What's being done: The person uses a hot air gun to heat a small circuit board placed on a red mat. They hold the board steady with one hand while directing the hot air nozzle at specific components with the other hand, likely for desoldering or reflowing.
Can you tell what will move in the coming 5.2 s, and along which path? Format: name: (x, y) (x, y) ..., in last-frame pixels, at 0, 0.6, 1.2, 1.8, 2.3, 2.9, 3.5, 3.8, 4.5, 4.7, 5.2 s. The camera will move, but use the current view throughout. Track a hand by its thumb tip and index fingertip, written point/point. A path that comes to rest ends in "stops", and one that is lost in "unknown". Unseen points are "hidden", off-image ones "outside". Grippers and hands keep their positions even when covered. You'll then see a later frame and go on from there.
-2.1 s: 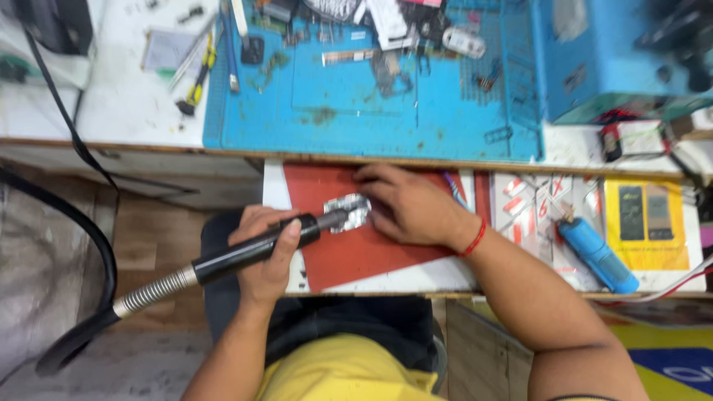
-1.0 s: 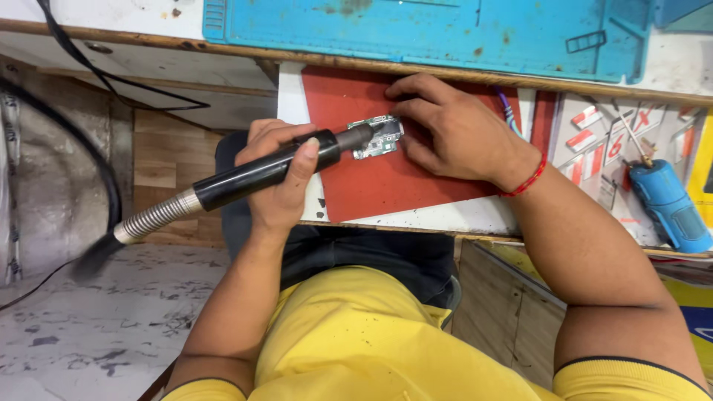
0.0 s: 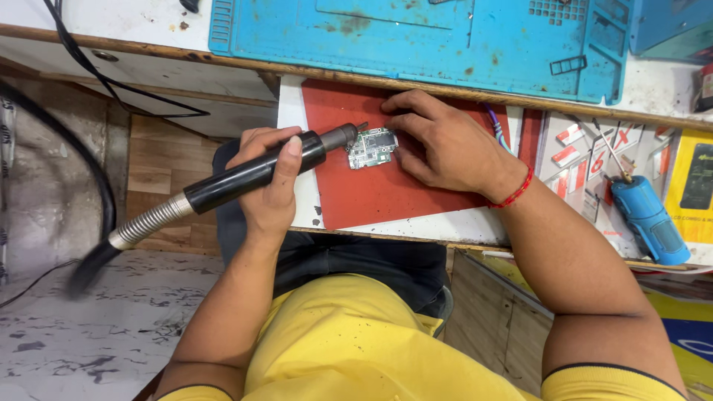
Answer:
black hot air gun: (256, 173) (268, 184) (255, 177) (254, 171) (264, 177) (252, 170) (267, 177) (251, 172) (275, 185) (275, 184) (260, 178)
left hand: (303, 150)/(304, 139) (313, 162)/(312, 147) (299, 150)/(301, 141) (302, 150)/(301, 139) (309, 152)/(305, 150) (300, 148)/(306, 139) (308, 154)/(309, 144) (298, 153)/(299, 150) (326, 165)/(321, 147) (325, 165)/(320, 144) (306, 150)/(302, 138)

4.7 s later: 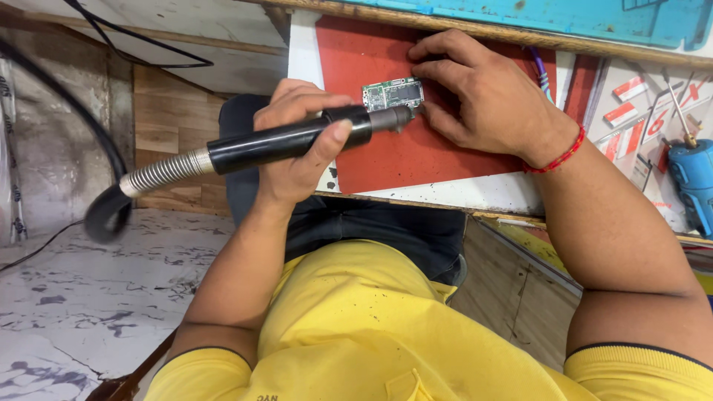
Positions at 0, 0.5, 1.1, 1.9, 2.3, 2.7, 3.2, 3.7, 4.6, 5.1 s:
black hot air gun: (290, 140) (273, 133) (261, 128) (273, 136) (268, 132) (268, 125) (264, 121) (284, 125) (297, 135) (284, 123)
small green circuit board: (393, 97) (397, 100) (405, 95) (407, 92) (407, 95) (408, 97) (404, 93) stops
left hand: (346, 120)/(340, 97) (325, 103)/(320, 90) (309, 95)/(311, 88) (326, 108)/(323, 95) (317, 102)/(318, 91) (322, 99)/(318, 87) (314, 95)/(310, 83) (344, 111)/(332, 89) (358, 120)/(345, 91) (345, 112)/(329, 82)
right hand: (427, 107)/(414, 71) (430, 110)/(423, 79) (415, 120)/(412, 75) (416, 121)/(414, 74) (416, 122)/(413, 74) (423, 120)/(413, 75) (420, 118)/(414, 69) (421, 119)/(412, 67) (433, 104)/(419, 69) (434, 102)/(421, 71)

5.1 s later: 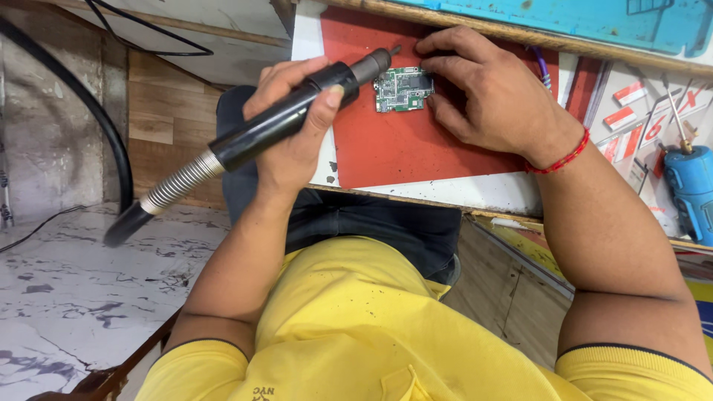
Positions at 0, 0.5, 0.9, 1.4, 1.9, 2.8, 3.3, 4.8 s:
black hot air gun: (285, 117) (284, 116) (277, 129) (276, 126) (278, 120) (284, 134) (279, 130) (273, 118)
left hand: (348, 107)/(332, 77) (343, 104)/(331, 78) (330, 105)/(327, 86) (332, 106)/(332, 87) (336, 105)/(328, 85) (336, 108)/(330, 86) (335, 108)/(330, 88) (331, 98)/(325, 83)
right hand: (436, 100)/(424, 68) (437, 100)/(425, 68) (430, 114)/(420, 49) (420, 110)/(413, 58) (431, 113)/(414, 62) stops

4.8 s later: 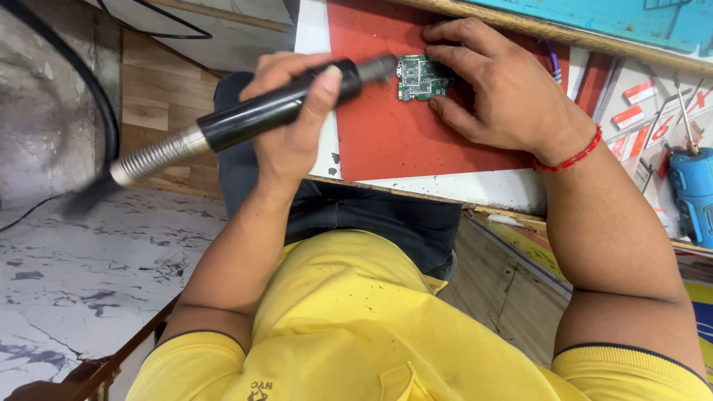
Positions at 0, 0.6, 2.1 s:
black hot air gun: (280, 107) (292, 123) (290, 124)
left hand: (340, 88)/(333, 72) (348, 100)/(342, 81) (350, 104)/(340, 77)
right hand: (440, 105)/(429, 53) (443, 106)/(430, 53) (419, 120)/(416, 50)

